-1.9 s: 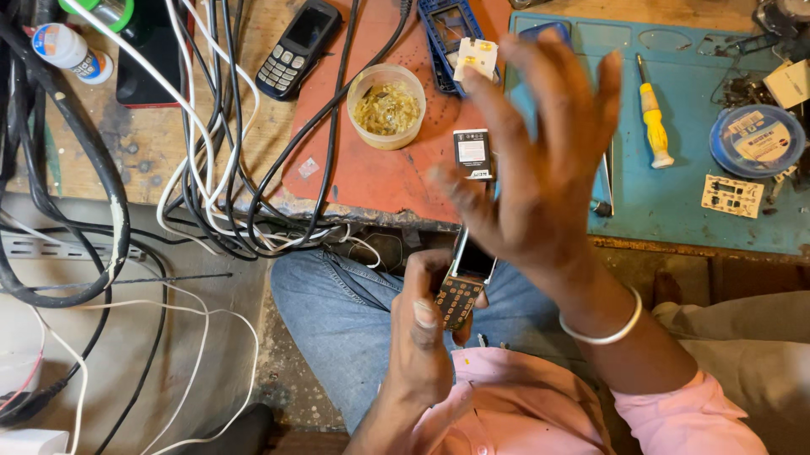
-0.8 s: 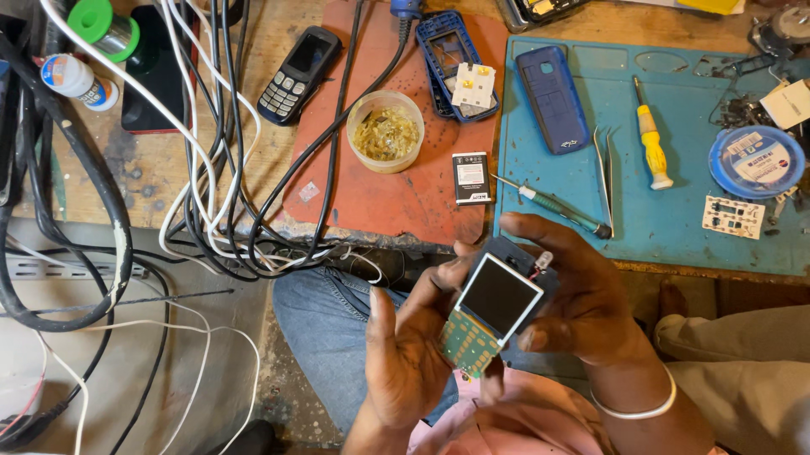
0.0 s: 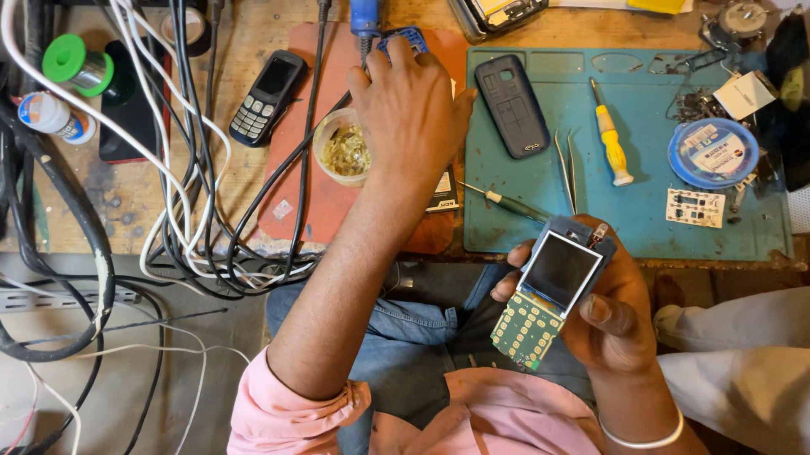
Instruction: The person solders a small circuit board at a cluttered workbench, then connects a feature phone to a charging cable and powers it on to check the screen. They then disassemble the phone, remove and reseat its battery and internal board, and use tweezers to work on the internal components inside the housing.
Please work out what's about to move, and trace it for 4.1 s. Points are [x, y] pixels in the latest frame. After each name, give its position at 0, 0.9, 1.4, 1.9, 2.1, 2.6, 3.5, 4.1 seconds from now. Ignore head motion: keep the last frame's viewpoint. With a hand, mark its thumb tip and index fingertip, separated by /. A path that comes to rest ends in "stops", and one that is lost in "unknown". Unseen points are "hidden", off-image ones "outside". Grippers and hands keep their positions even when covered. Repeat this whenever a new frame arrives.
phone circuit board with screen: [551, 291] [459, 256] [363, 218] [372, 216] [372, 217] [368, 222] [387, 210] [395, 193]
white keypad membrane sheet: [431, 98] [431, 98] [431, 98] [431, 98] [431, 98] [431, 98] [457, 88] [426, 226]
left hand: [468, 93]/[420, 75] [410, 249]/[486, 259] [337, 253]/[382, 210] [340, 252]/[393, 215] [344, 250]/[392, 211] [340, 253]/[370, 201] [363, 238]/[380, 187] [386, 228]/[384, 175]
right hand: [597, 305]/[559, 224] [498, 255]/[459, 152] [459, 274]/[462, 248] [424, 296]/[420, 279] [403, 322]/[411, 271] [485, 118]/[498, 106] [477, 103]/[484, 72] [461, 233]/[454, 223]

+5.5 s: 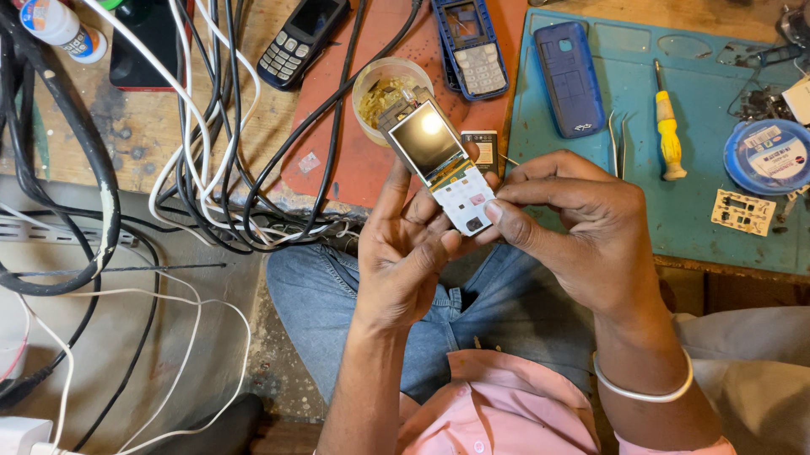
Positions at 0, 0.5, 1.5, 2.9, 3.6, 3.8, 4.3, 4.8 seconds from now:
left hand: [452, 236]/[412, 138] [453, 226]/[413, 143] [450, 239]/[412, 142] [456, 236]/[412, 139] [462, 222]/[420, 138] [462, 220]/[422, 139] [463, 216]/[430, 143] [459, 216]/[435, 146]
right hand: [496, 217]/[494, 195] [496, 208]/[495, 194] [500, 211]/[498, 192] [500, 208]/[500, 187] [496, 206]/[498, 188] [490, 205]/[499, 185] [479, 191]/[502, 179] [529, 175]/[527, 158]

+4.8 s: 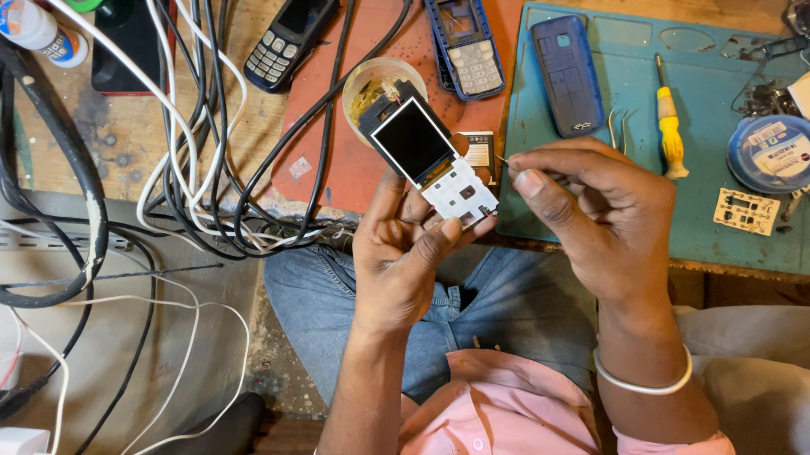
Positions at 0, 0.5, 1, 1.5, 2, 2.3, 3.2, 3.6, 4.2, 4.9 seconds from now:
phone circuit board with screen: [423, 157] [427, 158] [447, 154] [454, 144] [443, 159] [443, 161] [434, 204] [453, 289] stops
white keypad membrane sheet: [461, 195] [461, 197] [468, 201] [467, 192] [459, 202] [460, 199] [460, 240] [470, 304] [488, 333] [480, 341]
left hand: [454, 221]/[430, 148] [457, 224]/[439, 154] [454, 233]/[447, 158] [436, 212]/[462, 198] [448, 212]/[454, 213] [447, 213]/[450, 202] [377, 185]/[370, 157] [434, 193]/[419, 169] [359, 177]/[343, 120] [350, 186]/[349, 144]
right hand: [526, 179]/[524, 160] [494, 198]/[493, 172] [489, 191]/[483, 177] [490, 188]/[487, 171] [483, 200]/[478, 187] [482, 201]/[473, 192] [473, 230]/[467, 213] [459, 272]/[442, 263] [489, 304]/[444, 262] outside/[524, 419]

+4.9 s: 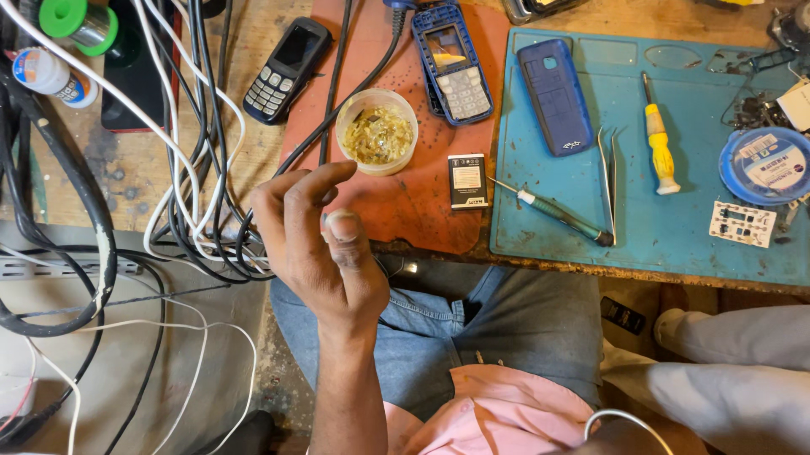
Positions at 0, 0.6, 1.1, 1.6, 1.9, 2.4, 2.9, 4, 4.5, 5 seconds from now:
phone circuit board with screen: [448, 312] [448, 307] [463, 355] [484, 355] [512, 336] [523, 312] [524, 313] [617, 194] [599, 169] [530, 194]
white keypad membrane sheet: [476, 362] [471, 367] [480, 372] [502, 389] [522, 373] [530, 356] [531, 353] hidden [584, 233] [494, 247]
blue front housing with keypad: [453, 63] [453, 63] [453, 63] [453, 63] [453, 63] [480, 28] [344, 7] [299, 68] stops
dark blue inner phone frame: [432, 94] [432, 94] [432, 94] [432, 94] [432, 94] [432, 94] [432, 94] [451, 81] [331, 202] [480, 181]
left hand: [340, 219]/[342, 174] [460, 338]/[370, 150] [444, 301]/[344, 149] [444, 70]/[358, 25] [487, 65]/[421, 23] [472, 60]/outside [362, 16]/outside [432, 142]/[375, 55] [258, 211]/[299, 125] [444, 169]/[488, 149]
right hand: outside/[511, 448] [472, 336]/[436, 268] [482, 348]/[443, 284] [522, 367]/[472, 302] [553, 346]/[506, 276] [565, 322]/[514, 267] [562, 318]/[514, 268] [591, 223]/[609, 164] [607, 200]/[600, 127] [521, 232]/[605, 94]

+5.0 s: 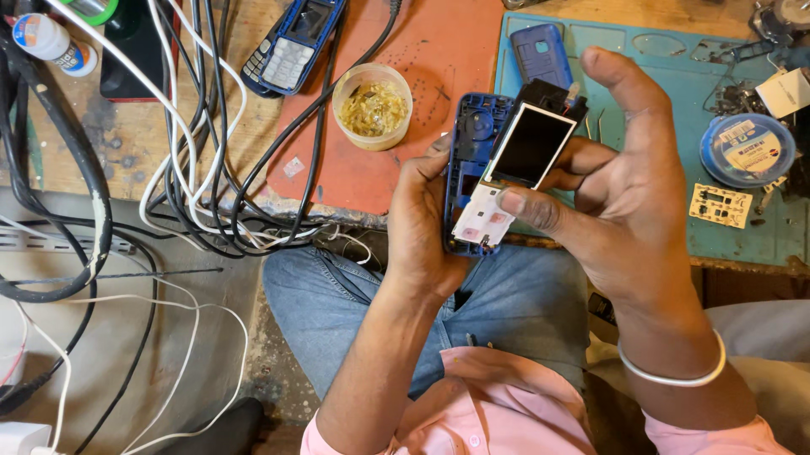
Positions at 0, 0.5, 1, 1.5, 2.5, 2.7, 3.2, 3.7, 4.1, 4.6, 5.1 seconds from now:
phone circuit board with screen: [519, 164] [512, 169] [500, 177] [493, 178] [488, 187] [488, 188] [480, 188] [446, 187] [411, 193] [428, 210] [431, 231]
white keypad membrane sheet: [483, 216] [482, 220] [475, 227] [475, 232] [477, 239] [478, 240] [475, 238] [445, 231] [406, 228] [416, 244] [415, 258]
dark blue inner phone frame: [472, 158] [472, 160] [472, 167] [473, 174] [473, 175] [472, 175] [468, 176] [445, 182] [414, 181] [435, 197] [437, 218]
left hand: [438, 146]/[481, 127] [443, 142]/[491, 123] [445, 150]/[481, 130] [441, 155]/[481, 132] [453, 176]/[461, 139] [454, 181]/[459, 138] [450, 193]/[452, 137] [410, 172]/[442, 145] [454, 219]/[405, 150] [460, 248]/[425, 160] [457, 265]/[425, 172]
right hand: [510, 201]/[590, 67] [502, 206]/[576, 64] [493, 218]/[543, 103] [488, 226]/[523, 97] [491, 220]/[532, 135] [490, 223]/[529, 135] [491, 213]/[524, 130] [545, 164]/[586, 105] [598, 160]/[621, 148] [541, 193]/[555, 169] [597, 172]/[629, 160]

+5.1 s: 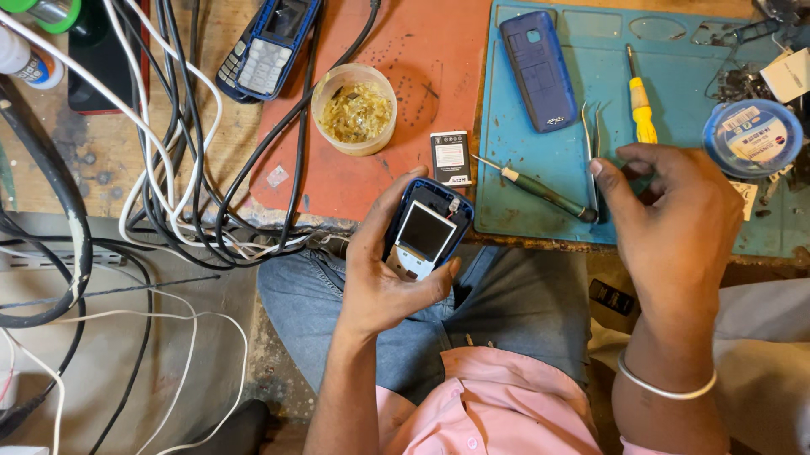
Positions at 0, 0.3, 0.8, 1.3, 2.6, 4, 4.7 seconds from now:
phone circuit board with screen: [424, 235] [423, 233] [400, 228] [410, 227] [386, 232] [391, 237] [422, 275]
white keypad membrane sheet: [409, 264] [409, 266] [393, 264] [402, 263] [381, 268] [385, 271] [408, 304]
dark blue inner phone frame: [428, 225] [427, 225] [405, 220] [415, 219] [391, 225] [396, 229] [432, 259]
curved metal tweezers: [592, 149] [588, 144] [659, 152] [663, 196] [527, 257] [560, 305] [534, 314]
left hand: [452, 269]/[415, 174] [452, 266]/[413, 170] [435, 255]/[376, 168] [443, 255]/[391, 167] [423, 256]/[361, 176] [426, 259]/[367, 180] [449, 277]/[402, 215]
right hand: [594, 167]/[628, 153] [587, 161]/[610, 158] [666, 179]/[663, 140] [690, 213]/[670, 198] [518, 271]/[516, 241] [549, 324]/[537, 310] [507, 298]/[516, 274]

